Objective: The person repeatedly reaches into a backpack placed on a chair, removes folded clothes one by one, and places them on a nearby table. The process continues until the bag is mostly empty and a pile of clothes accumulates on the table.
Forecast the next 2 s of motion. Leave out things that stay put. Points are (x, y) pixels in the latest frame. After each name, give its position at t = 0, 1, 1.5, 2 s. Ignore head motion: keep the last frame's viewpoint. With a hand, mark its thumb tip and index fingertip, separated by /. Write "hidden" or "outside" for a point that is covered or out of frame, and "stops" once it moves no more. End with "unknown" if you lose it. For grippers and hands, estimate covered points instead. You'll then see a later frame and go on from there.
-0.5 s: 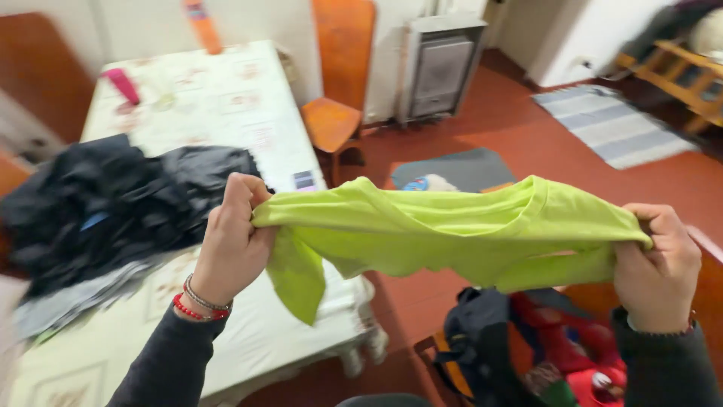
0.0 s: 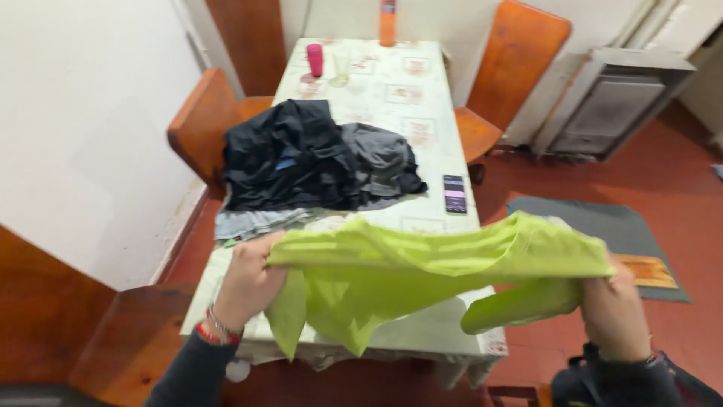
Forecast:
lime green T-shirt: (429, 277) (270, 72) (310, 143) (310, 145)
left hand: (289, 251)/(301, 243) (189, 70)/(185, 53) (301, 175)/(289, 143) (306, 170)/(294, 146)
right hand: (584, 253)/(562, 247) (332, 50)/(329, 33) unknown

